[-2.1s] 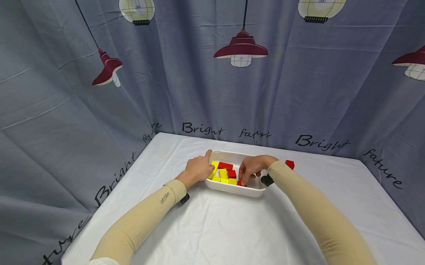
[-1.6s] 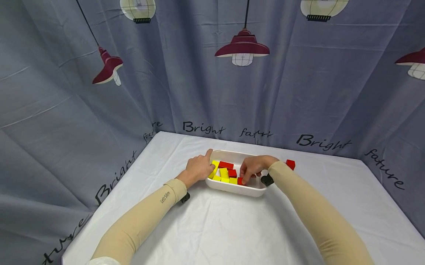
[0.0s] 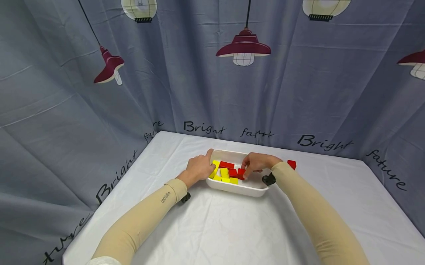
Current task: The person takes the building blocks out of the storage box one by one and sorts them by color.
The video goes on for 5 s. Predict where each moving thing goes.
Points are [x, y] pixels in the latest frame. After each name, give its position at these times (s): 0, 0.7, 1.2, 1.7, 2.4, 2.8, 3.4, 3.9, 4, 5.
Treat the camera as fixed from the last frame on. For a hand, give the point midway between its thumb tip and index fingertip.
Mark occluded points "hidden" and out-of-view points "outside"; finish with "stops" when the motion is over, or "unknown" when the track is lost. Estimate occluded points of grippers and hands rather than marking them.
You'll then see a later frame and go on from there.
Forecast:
red cube block: [242, 174] [243, 172] [247, 165] [256, 159] [275, 153] [286, 153] [296, 156] [303, 158] [304, 159] [300, 167]
right hand: [248, 175] [250, 172] [254, 167] [263, 160] [282, 154] [294, 154] [305, 157] [312, 159] [312, 160] [308, 167]

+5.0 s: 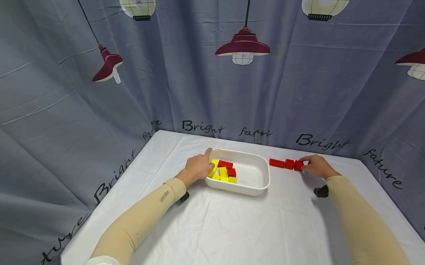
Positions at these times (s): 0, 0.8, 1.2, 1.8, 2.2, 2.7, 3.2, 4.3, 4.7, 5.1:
right hand: [306, 166] [306, 165] [301, 163] [286, 158] [277, 160] [266, 161] [255, 164] [242, 169] [240, 170] [240, 171]

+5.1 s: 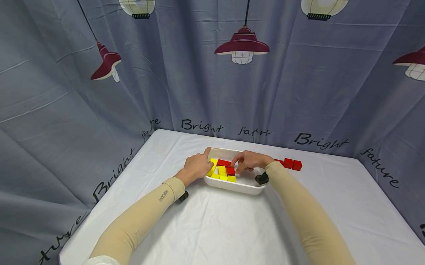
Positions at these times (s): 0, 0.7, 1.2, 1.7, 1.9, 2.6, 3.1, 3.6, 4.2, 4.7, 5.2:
red cube block: [230, 171] [231, 172] [230, 171] [230, 170] [231, 169] [238, 162] [247, 158] [258, 155] [270, 154] [275, 162] [274, 166]
right hand: [239, 170] [239, 172] [238, 172] [238, 171] [239, 169] [246, 162] [255, 158] [267, 155] [279, 155] [284, 161] [283, 165]

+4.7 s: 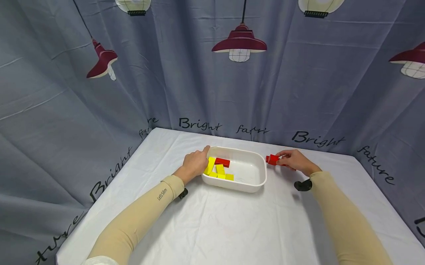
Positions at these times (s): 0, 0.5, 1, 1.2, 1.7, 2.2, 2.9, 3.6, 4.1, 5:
right hand: [281, 159] [280, 163] [280, 164] [281, 164] [280, 161] [274, 156] [261, 153] [246, 155] [242, 155] [234, 163]

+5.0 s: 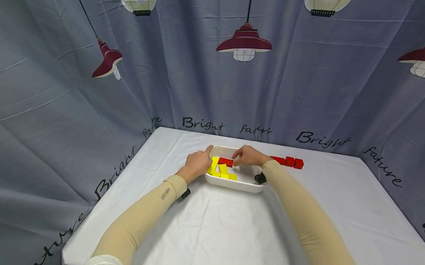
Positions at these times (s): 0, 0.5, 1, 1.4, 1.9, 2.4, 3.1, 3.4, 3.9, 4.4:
long red rectangular block: [226, 162] [226, 162] [227, 162] [228, 161] [230, 159] [236, 156] [254, 154] [262, 155] [276, 155] [286, 158]
right hand: [237, 163] [236, 166] [237, 166] [239, 164] [240, 161] [248, 158] [266, 156] [274, 157] [288, 158] [297, 161]

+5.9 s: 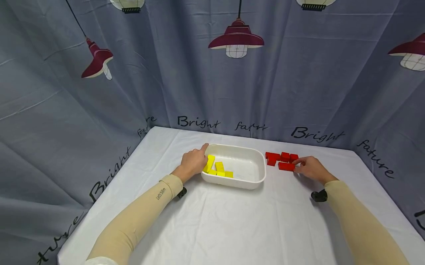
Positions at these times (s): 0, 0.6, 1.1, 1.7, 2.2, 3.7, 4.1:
right hand: [299, 167] [297, 167] [297, 167] [293, 163] [287, 158] [257, 154] [248, 155]

